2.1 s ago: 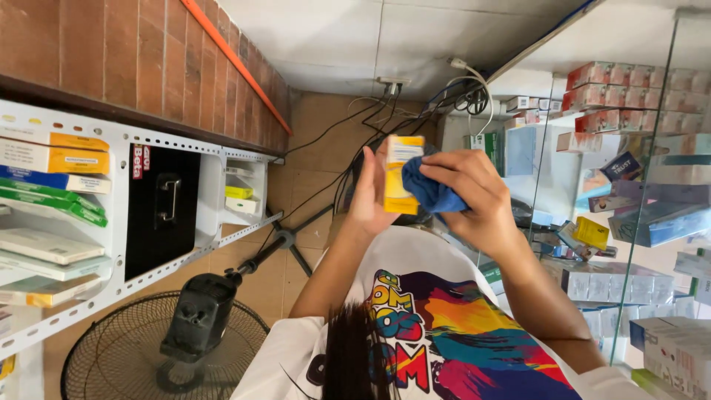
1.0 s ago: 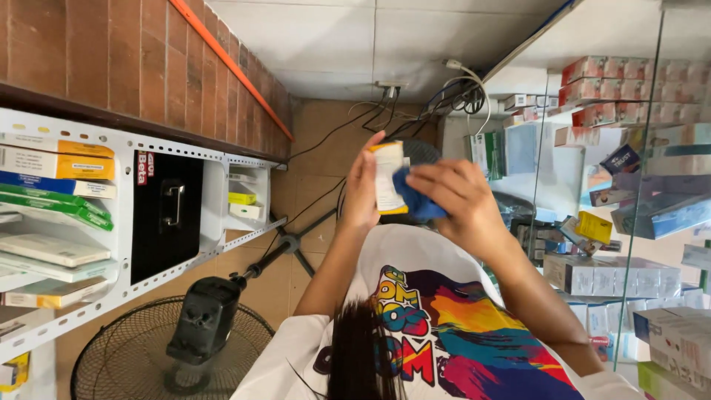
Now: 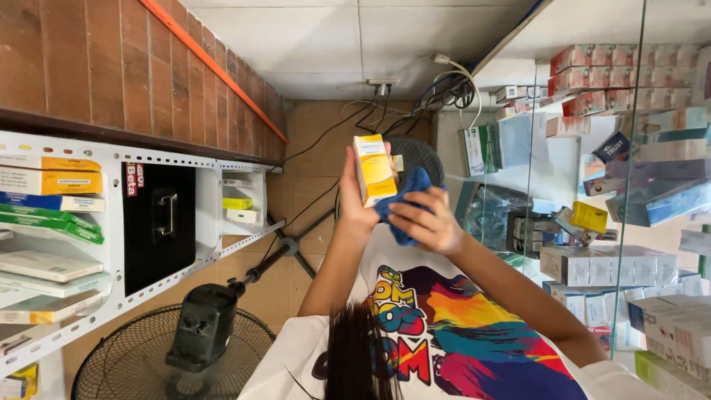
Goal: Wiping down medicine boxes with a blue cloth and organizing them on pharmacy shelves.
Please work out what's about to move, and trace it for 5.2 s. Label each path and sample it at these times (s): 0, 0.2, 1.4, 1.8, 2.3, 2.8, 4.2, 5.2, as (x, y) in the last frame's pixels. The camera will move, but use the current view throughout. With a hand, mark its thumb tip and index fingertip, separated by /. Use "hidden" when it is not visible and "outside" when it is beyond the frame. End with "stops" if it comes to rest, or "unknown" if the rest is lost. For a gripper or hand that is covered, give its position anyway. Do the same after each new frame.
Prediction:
blue cloth: (404, 204) (429, 197) (401, 225) (397, 218) (401, 214) outside (472, 269) (417, 256)
yellow and white medicine box: (374, 170) (362, 168) (384, 204) (383, 193) (375, 200) stops
yellow and white medicine box: hidden hidden hidden hidden hidden hidden (426, 234) (399, 212)
left hand: (347, 149)/(383, 143) (343, 144)/(376, 130) (387, 204)/(388, 183) (386, 197)/(385, 178) (371, 193)/(366, 172) (688, 128)/outside (403, 214)/(417, 180) (369, 186)/(393, 165)
right hand: (403, 230)/(391, 215) (423, 207)/(422, 190) (398, 230)/(399, 192) (390, 219)/(398, 186) (392, 209)/(393, 191) outside (468, 271)/(473, 239) (428, 266)/(433, 235)

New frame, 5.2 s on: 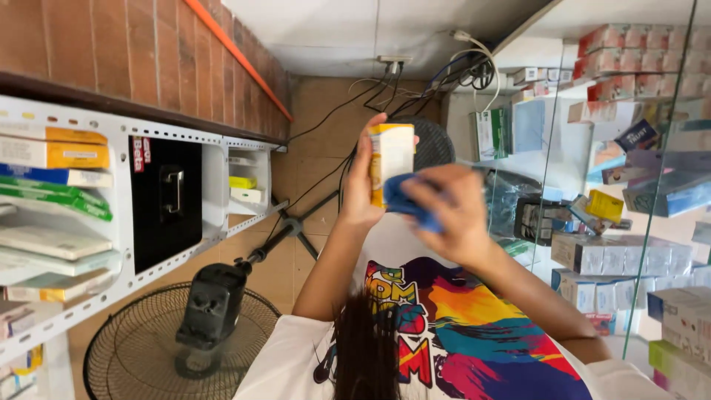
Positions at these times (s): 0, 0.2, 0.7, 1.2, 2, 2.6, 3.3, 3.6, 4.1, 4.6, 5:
blue cloth: (409, 200) (428, 174) (456, 192) (417, 192) (466, 183) (425, 193) (432, 204) (430, 219) (426, 211) (421, 216) (418, 223)
yellow and white medicine box: (375, 178) (375, 178) (375, 178) (375, 178) (375, 178) (375, 178) (375, 178) (375, 178) (375, 178) (391, 210) (388, 216)
yellow and white medicine box: (392, 164) (404, 179) (384, 167) (407, 174) (377, 187) (363, 166) (392, 165) (419, 204) (418, 200) (411, 206) (407, 214)
left hand: (361, 137)/(385, 116) (382, 146)/(407, 130) (356, 134)/(391, 113) (384, 146)/(415, 126) (353, 167)/(385, 137) (339, 148)/(365, 140) (402, 175)/(385, 148) (420, 210)/(422, 188) (401, 207)/(395, 188) (402, 207)/(397, 193) (398, 215)/(393, 196)
right hand: (421, 212)/(425, 177) (422, 186)/(423, 161) (437, 203)/(451, 178) (420, 198)/(426, 173) (452, 183)/(457, 159) (413, 201)/(418, 176) (421, 216)/(431, 176) (419, 224)/(434, 187) (417, 206)/(434, 191) (415, 215)/(429, 194) (413, 219)/(428, 199)

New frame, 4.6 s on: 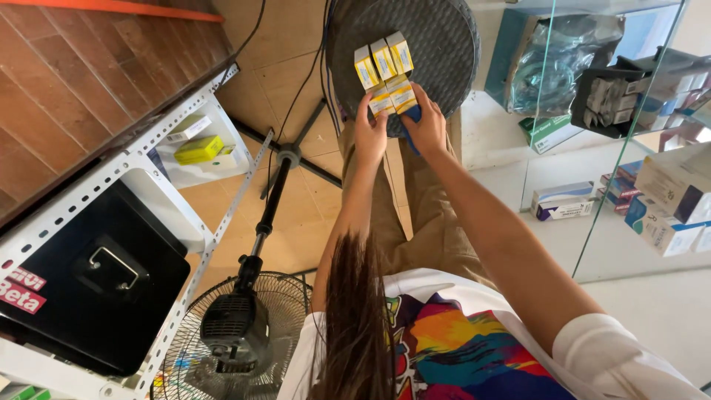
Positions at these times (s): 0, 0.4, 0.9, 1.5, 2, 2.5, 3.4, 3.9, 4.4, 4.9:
blue cloth: (411, 118) (409, 129) (429, 92) hidden hidden hidden hidden hidden hidden hidden
yellow and white medicine box: (380, 101) (379, 113) (411, 167) (511, 339) stops
yellow and white medicine box: (401, 94) (399, 106) (431, 155) (549, 337) stops
left hand: (385, 110)/(372, 91) (381, 124)/(367, 100) (388, 97)/(390, 83) unknown
right hand: (403, 118)/(414, 82) (402, 125)/(414, 89) (422, 102)/(435, 77) unknown

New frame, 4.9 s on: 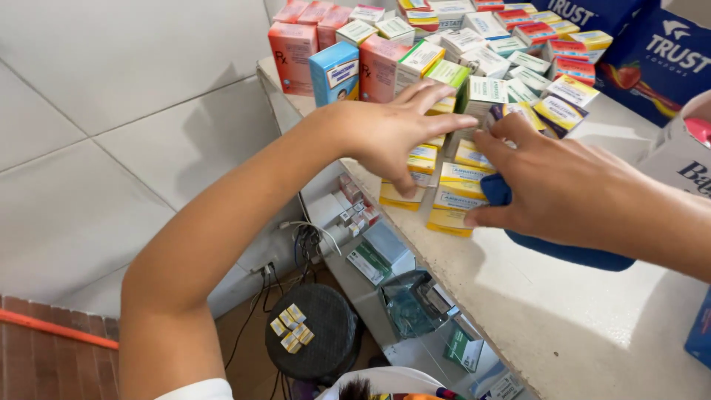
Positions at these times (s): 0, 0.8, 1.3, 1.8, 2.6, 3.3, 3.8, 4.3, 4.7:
blue cloth: (550, 239) (626, 104) outside (235, 256) (259, 377) (285, 329) (267, 352) (283, 357) (285, 366)
row of three yellow and white medicine boxes: (413, 167) (425, 189) (425, 189) hidden hidden hidden hidden hidden hidden
pair of yellow and white medicine boxes: (464, 191) (481, 211) (481, 211) hidden hidden hidden hidden hidden hidden
slim yellow and white medicine box: hidden hidden (656, 44) (131, 280) (257, 340) (264, 334) (266, 334) (240, 341) (238, 347)
left hand: (401, 197)/(476, 121) (563, 68)/(575, 53) (587, 54)/(606, 29) (143, 266)/(131, 234) (229, 340)/(245, 314) (242, 335)/(253, 297) (235, 332)/(257, 302) (268, 350)/(217, 331) (263, 358)/(222, 346)
right hand: (468, 225)/(485, 137) (588, 91)/(591, 60) (573, 100)/(557, 80) (216, 296)/(205, 264) (278, 381)/(245, 365) (280, 332)/(273, 311) (281, 363)/(254, 343) (294, 361)/(254, 340) (296, 376)/(252, 356)

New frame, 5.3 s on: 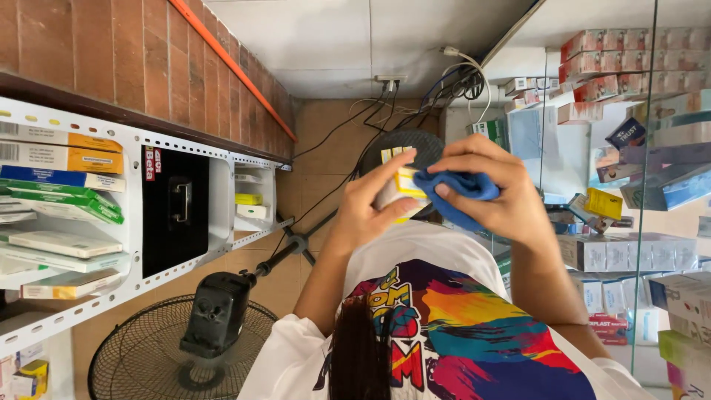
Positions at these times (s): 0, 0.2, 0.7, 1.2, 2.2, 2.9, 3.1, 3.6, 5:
blue cloth: (458, 193) (445, 197) (467, 186) (413, 231) (436, 185) (466, 184) (455, 170) (427, 179) outside
slim yellow and white medicine box: (402, 192) (401, 195) (371, 187) (356, 171) (390, 188) (447, 166) (446, 148) (423, 152) hidden
left hand: (414, 201)/(405, 150) (423, 211)/(411, 152) (370, 182)/(368, 155) (320, 146)/(347, 129) (370, 179)/(386, 154) (396, 171)/(394, 156) (403, 166)/(403, 144) (409, 169)/(414, 144) (670, 90)/outside
right hand: (439, 192)/(436, 169) (427, 201)/(426, 179) (449, 186)/(449, 162) (413, 244)/(404, 218) (428, 172)/(433, 138) (456, 181)/(468, 166) (448, 161)/(465, 152) (419, 161)/(434, 152) outside

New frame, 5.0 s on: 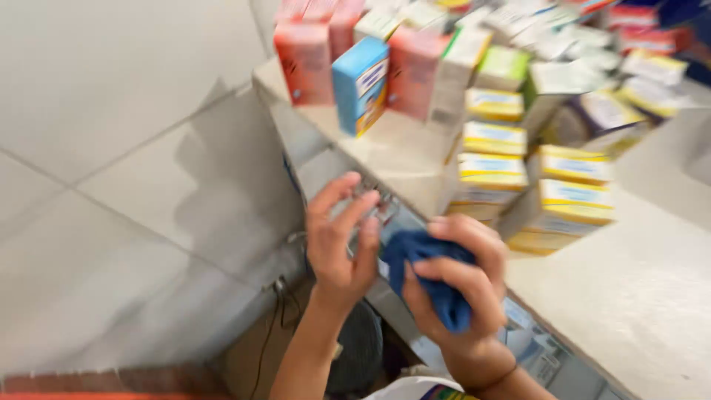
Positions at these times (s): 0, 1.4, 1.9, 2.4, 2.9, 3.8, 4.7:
blue cloth: (431, 276) outside outside outside outside outside outside
slim yellow and white medicine box: hidden outside outside outside outside (230, 365) (219, 389)
left hand: (367, 216)/(365, 195) outside outside outside outside (172, 386)/(214, 339) outside/(183, 350)
right hand: (404, 262)/(428, 261) outside outside outside outside outside outside

